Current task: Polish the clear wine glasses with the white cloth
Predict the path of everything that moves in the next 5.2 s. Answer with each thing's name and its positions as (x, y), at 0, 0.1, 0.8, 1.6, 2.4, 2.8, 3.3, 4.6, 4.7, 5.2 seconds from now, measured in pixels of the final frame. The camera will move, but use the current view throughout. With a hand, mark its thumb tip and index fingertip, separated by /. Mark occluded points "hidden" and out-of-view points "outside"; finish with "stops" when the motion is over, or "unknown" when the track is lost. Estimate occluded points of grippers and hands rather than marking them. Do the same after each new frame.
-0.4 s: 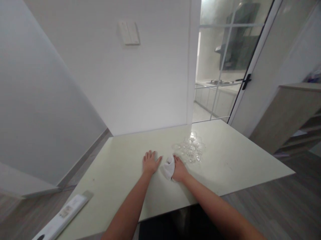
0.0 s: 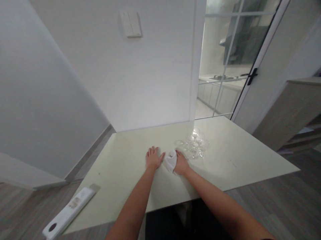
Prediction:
bunch of clear wine glasses: (186, 145) (186, 145) (186, 145) (186, 145) (186, 145) (186, 145) (186, 145) (183, 140) (176, 140) (146, 151)
left hand: (164, 153)/(157, 148) (164, 153)/(157, 148) (164, 153)/(157, 148) (164, 153)/(157, 148) (163, 153)/(157, 148) (163, 153)/(157, 148) (163, 153)/(157, 148) (182, 132)/(182, 132) (176, 133)/(176, 132) (145, 144)/(144, 142)

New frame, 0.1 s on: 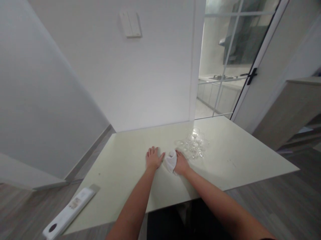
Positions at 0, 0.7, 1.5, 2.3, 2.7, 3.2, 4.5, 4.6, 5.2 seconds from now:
bunch of clear wine glasses: (186, 145) (186, 145) (186, 145) (186, 145) (186, 145) (186, 145) (183, 140) (176, 140) (146, 151)
left hand: (164, 153)/(157, 148) (164, 153)/(157, 148) (164, 153)/(157, 148) (163, 153)/(157, 148) (164, 153)/(157, 148) (163, 153)/(157, 148) (182, 132)/(182, 132) (176, 133)/(176, 132) (145, 144)/(144, 142)

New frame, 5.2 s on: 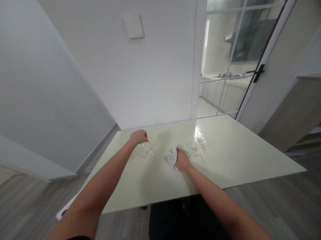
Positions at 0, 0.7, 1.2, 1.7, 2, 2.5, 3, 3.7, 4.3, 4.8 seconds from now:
white cloth: (172, 158) (172, 158) (173, 158) (172, 158) (172, 157) (173, 160) (175, 164) (172, 158) stops
bunch of clear wine glasses: (199, 144) (199, 144) (199, 144) (199, 144) (199, 144) (199, 144) (200, 145) (193, 144) (166, 140) (149, 169)
left hand: (147, 141)/(146, 139) (148, 141)/(145, 140) (150, 141)/(145, 139) (149, 140)/(144, 139) (150, 138)/(146, 135) (193, 138)/(201, 137) (198, 140)/(200, 142) (189, 139)/(192, 139) (166, 134)/(168, 134) (145, 161)/(149, 163)

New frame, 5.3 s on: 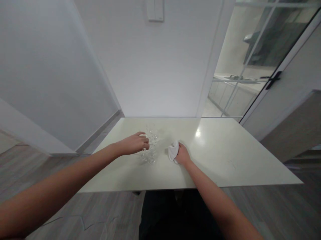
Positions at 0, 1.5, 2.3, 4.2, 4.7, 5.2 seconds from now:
white cloth: (173, 152) (173, 152) (186, 148) (187, 150) (185, 150) (185, 153)
bunch of clear wine glasses: (148, 153) (144, 148) stops
clear wine glass: hidden hidden (153, 152) (153, 152) (159, 150) (178, 150)
left hand: (145, 148)/(146, 151) (151, 163)/(158, 159) (172, 185)/(172, 166) (161, 169)/(158, 157) (168, 161)/(166, 152) (176, 154)/(177, 152)
right hand: (172, 151)/(173, 147) (173, 152)/(173, 147) (193, 141)/(185, 140) (189, 139)/(184, 141) (187, 142)/(181, 143) (184, 144)/(183, 143)

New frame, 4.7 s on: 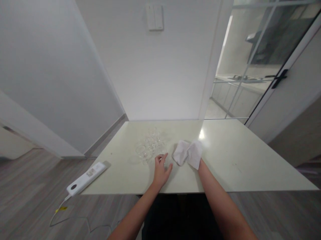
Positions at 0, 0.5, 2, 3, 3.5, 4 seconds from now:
clear wine glass: (161, 153) (180, 153) (178, 149) (180, 147) (180, 151) (180, 147)
left hand: (171, 164)/(168, 155) (178, 157)/(179, 155) (170, 138)/(172, 141) (173, 139)/(176, 144) (178, 147)/(177, 150) (174, 141)/(173, 146)
right hand: (189, 144)/(184, 145) (187, 147)/(185, 146) (182, 149)/(181, 147) (182, 151)/(185, 142) (184, 147)/(183, 146) (192, 142)/(186, 145)

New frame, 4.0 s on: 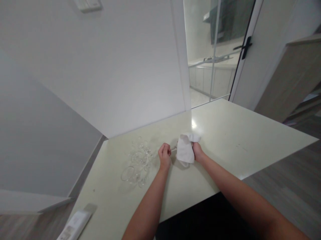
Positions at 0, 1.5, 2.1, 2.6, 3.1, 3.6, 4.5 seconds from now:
white cloth: (186, 149) (183, 153) (183, 154) (183, 155) (184, 158) (186, 158) (186, 157)
clear wine glass: (177, 149) (176, 147) (178, 153) (179, 154) (180, 155) (180, 153) (180, 152)
right hand: (187, 138)/(182, 143) (182, 147)/(180, 143) (181, 153)/(179, 150) (180, 151)/(179, 152) (180, 157)/(178, 155) (181, 153)/(179, 153) (181, 150)/(180, 148)

